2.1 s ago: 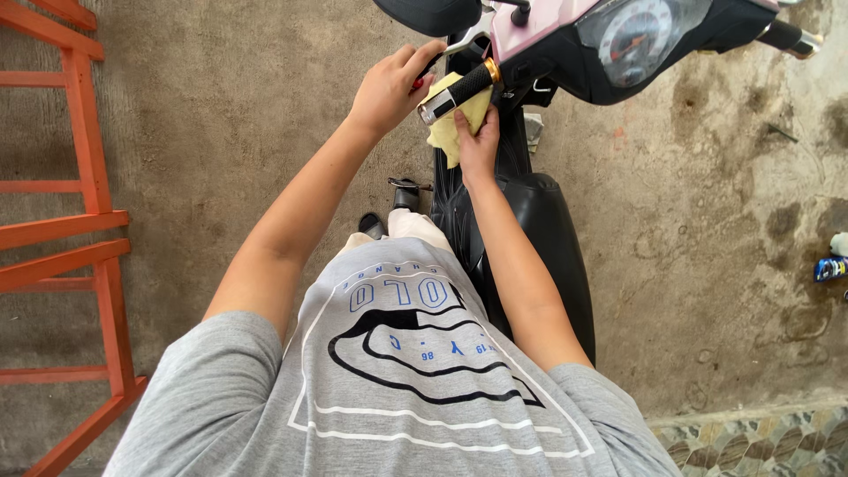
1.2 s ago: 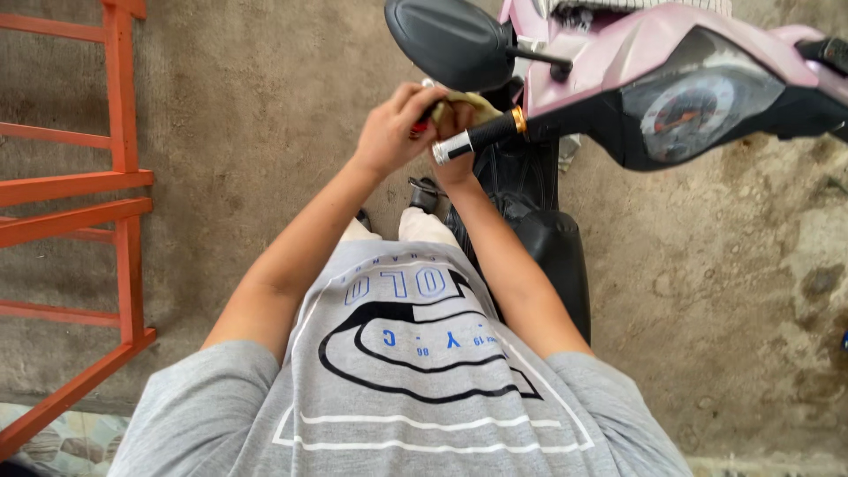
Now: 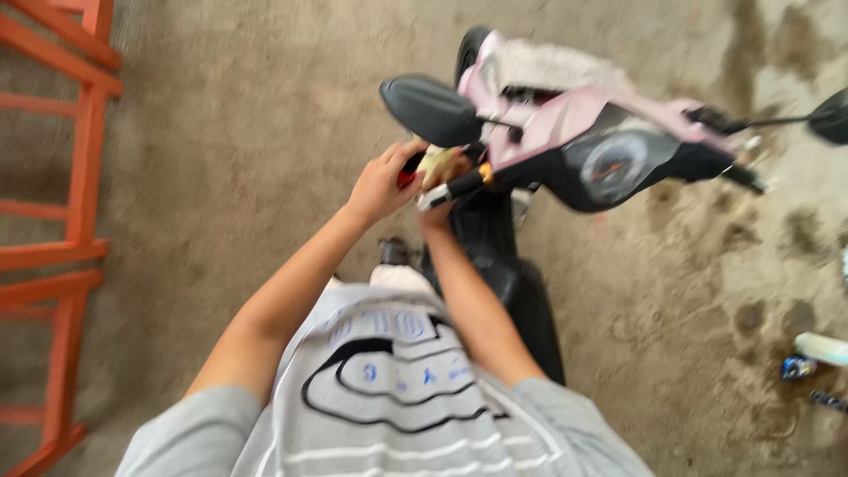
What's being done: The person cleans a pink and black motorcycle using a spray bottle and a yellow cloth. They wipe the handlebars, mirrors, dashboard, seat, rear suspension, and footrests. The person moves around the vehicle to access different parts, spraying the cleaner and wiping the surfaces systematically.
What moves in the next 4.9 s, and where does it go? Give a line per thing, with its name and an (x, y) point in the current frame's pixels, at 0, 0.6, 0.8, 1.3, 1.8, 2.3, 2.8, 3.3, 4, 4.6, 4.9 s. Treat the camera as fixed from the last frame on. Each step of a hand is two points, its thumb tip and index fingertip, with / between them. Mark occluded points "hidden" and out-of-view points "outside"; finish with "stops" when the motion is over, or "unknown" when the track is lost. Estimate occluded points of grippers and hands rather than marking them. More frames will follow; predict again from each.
red and black spray bottle: (407, 175) (427, 189) (432, 192) (414, 187) (441, 157) (416, 145) (391, 134) (367, 86) (445, 89) (461, 64) (467, 65)
yellow cloth: (439, 162) (521, 220) (530, 215) (519, 205) (485, 232) (487, 221) (408, 198) (350, 133) (448, 131) (457, 106) (477, 115)
left hand: (423, 178)/(421, 148) (444, 191)/(447, 163) (455, 196)/(459, 162) (435, 184)/(435, 158) (454, 157)/(460, 134) (468, 144)/(487, 113) (407, 146)/(417, 122) (375, 112)/(404, 79) (444, 113)/(482, 102) (454, 87)/(493, 89) (459, 88)/(497, 90)
right hand: (425, 170)/(448, 152) (506, 236)/(520, 225) (543, 218)/(557, 209) (534, 196)/(547, 186) (492, 217)/(502, 208) (497, 204)/(508, 194) (414, 179)/(433, 173) (351, 144)/(375, 139) (422, 140)/(438, 148) (457, 121)/(483, 134) (461, 114)/(492, 108)

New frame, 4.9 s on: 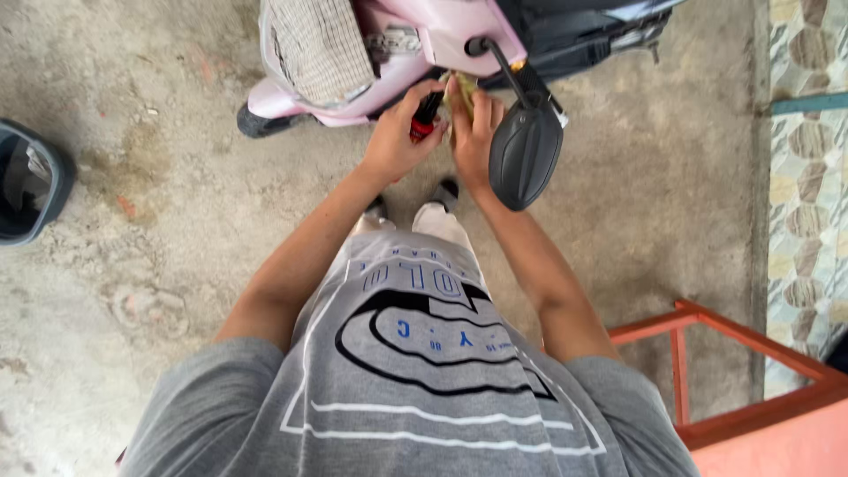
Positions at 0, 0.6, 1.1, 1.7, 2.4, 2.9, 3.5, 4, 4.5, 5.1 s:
red and black spray bottle: (420, 129) (433, 129) (444, 148) (481, 183) (470, 221) (410, 231) (455, 135) (462, 107) (443, 107) (447, 102)
yellow cloth: (462, 95) (469, 118) (482, 161) (515, 179) (503, 184) (461, 220) (478, 170) (512, 82) (500, 75) (484, 77)
left hand: (444, 127)/(437, 84) (456, 133)/(455, 88) (466, 149)/(465, 109) (503, 169)/(480, 140) (487, 209)/(470, 184) (432, 228)/(418, 197) (476, 122)/(468, 88) (479, 92)/(478, 61) (459, 91)/(457, 55) (463, 90)/(463, 52)
right hand: (460, 114)/(458, 82) (481, 127)/(485, 91) (526, 133)/(522, 125) (519, 153)/(506, 147) (513, 163)/(507, 134) (466, 211)/(476, 191) (475, 158)/(488, 139) (512, 89)/(532, 63) (497, 91)/(502, 55) (490, 97)/(496, 66)

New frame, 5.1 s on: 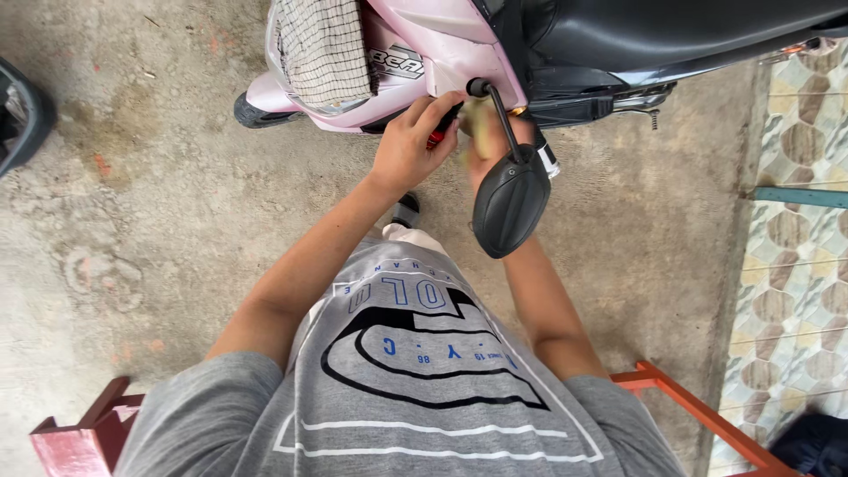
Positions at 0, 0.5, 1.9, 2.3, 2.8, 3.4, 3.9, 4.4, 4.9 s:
red and black spray bottle: (436, 136) (443, 145) (438, 120) (438, 105) (434, 103) (437, 102) (433, 107) (413, 106) (383, 103)
yellow cloth: (478, 119) (492, 124) (518, 145) (508, 90) (505, 72) (493, 61) (486, 132) (449, 135) (451, 124)
left hand: (455, 127)/(459, 92) (462, 135)/(470, 103) (463, 103)/(461, 70) (457, 93)/(460, 54) (457, 89)/(452, 49) (460, 85)/(455, 46) (453, 95)/(451, 58) (437, 104)/(446, 69) (408, 106)/(416, 72)
right hand: (481, 139)/(491, 111) (488, 133)/(502, 102) (531, 153)/(539, 137) (518, 94)/(518, 62) (511, 76)/(486, 57) (501, 64)/(488, 61) (488, 140)/(495, 101) (444, 145)/(463, 120) (442, 133)/(463, 115)

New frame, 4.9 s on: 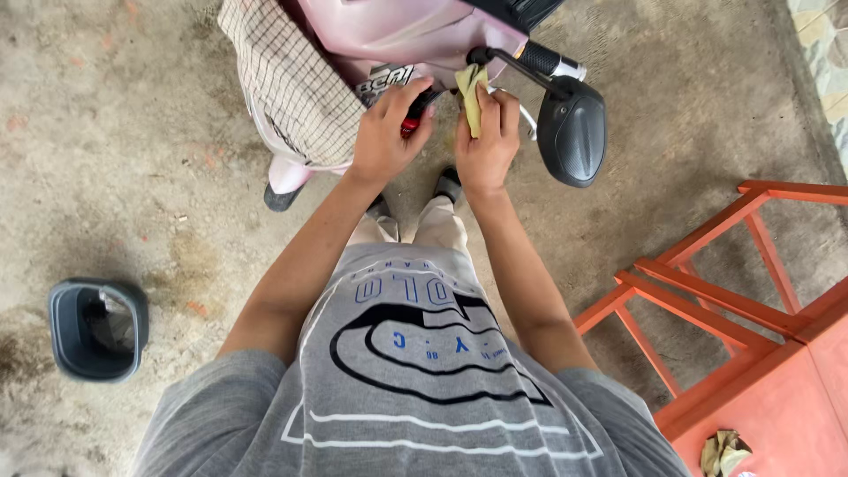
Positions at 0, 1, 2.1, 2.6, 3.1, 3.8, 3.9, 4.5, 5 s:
red and black spray bottle: (411, 123) (406, 118) (387, 111) (407, 119) (405, 124) (369, 123) (362, 123) (315, 111) outside
yellow cloth: (472, 99) (448, 147) (469, 89) (448, 73) (432, 105) (428, 75) (392, 168) (405, 160) (363, 88)
left hand: (431, 110)/(426, 79) (426, 108)/(425, 78) (407, 98)/(401, 65) (428, 108)/(425, 75) (425, 114)/(422, 80) (388, 113)/(375, 80) (381, 111)/(368, 78) (334, 93)/(311, 60) outside
right hand: (468, 112)/(480, 85) (454, 143)/(460, 117) (463, 101)/(470, 67) (442, 98)/(455, 62) (430, 106)/(436, 75) (424, 101)/(425, 66) (398, 120)/(394, 94) (411, 140)/(417, 117) (363, 66)/(369, 33)

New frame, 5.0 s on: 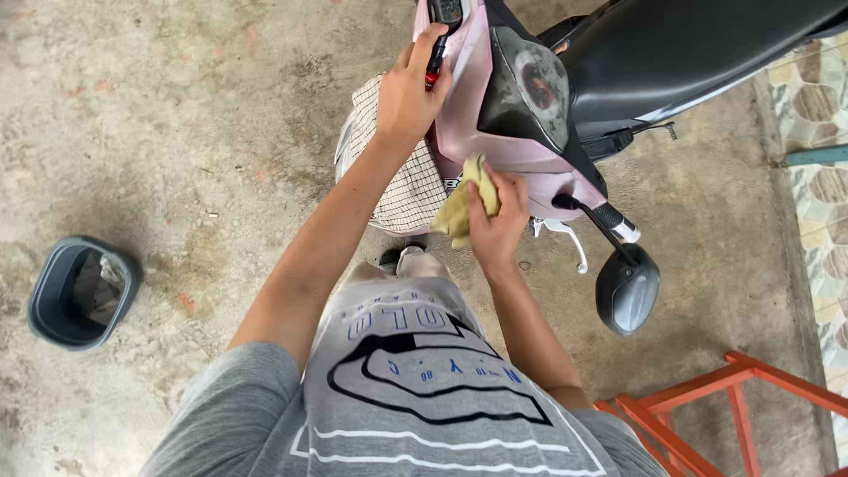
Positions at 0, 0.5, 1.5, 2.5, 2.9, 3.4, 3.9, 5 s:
red and black spray bottle: (432, 77) (379, 114) (337, 94) outside (309, 5) outside outside outside
yellow cloth: (465, 201) (450, 97) (439, 91) (354, 87) (360, 107) (334, 42) (330, 47) (412, 74)
left hand: (448, 64)/(440, 25) (399, 104)/(390, 65) (361, 85)/(361, 42) (354, 26)/outside (334, 43)/outside (340, 9)/outside outside outside
right hand: (471, 185)/(486, 165) (437, 95)/(445, 55) (446, 96)/(465, 65) (351, 78)/(401, 87) (380, 123)/(409, 133) (339, 65)/(359, 95) (350, 59)/(359, 60) (408, 54)/(433, 49)

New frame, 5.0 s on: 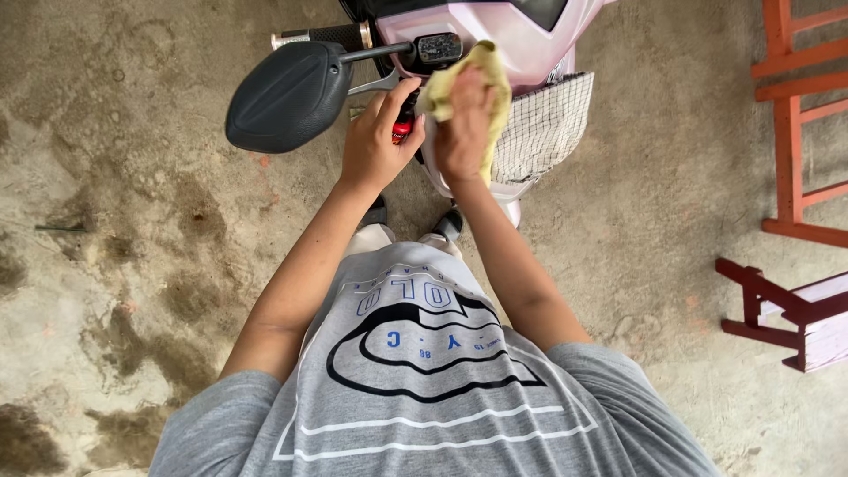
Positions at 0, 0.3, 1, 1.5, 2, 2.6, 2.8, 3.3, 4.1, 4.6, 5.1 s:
red and black spray bottle: (401, 129) (390, 123) (399, 124) (410, 133) (455, 91) (361, 142) (290, 129) outside outside outside outside
yellow cloth: (470, 99) (460, 117) (501, 119) (557, 128) (552, 118) (573, 125) (535, 138) (410, 49) (397, 188) (172, 137) (273, 39)
left hand: (419, 119)/(411, 82) (412, 107)/(400, 75) (418, 116)/(412, 83) (425, 115)/(415, 83) (472, 70)/(458, 38) (393, 99)/(349, 74) (338, 89)/(276, 31) outside outside outside outside
right hand: (441, 104)/(455, 73) (419, 120)/(418, 92) (514, 104)/(502, 94) (592, 126)/(567, 99) (614, 105)/(588, 76) (641, 144)/(622, 89) (583, 183)/(595, 116) (424, 91)/(453, 32) (353, 233)/(412, 257) (122, 130)/(177, 167) (243, 78)/(281, 89)

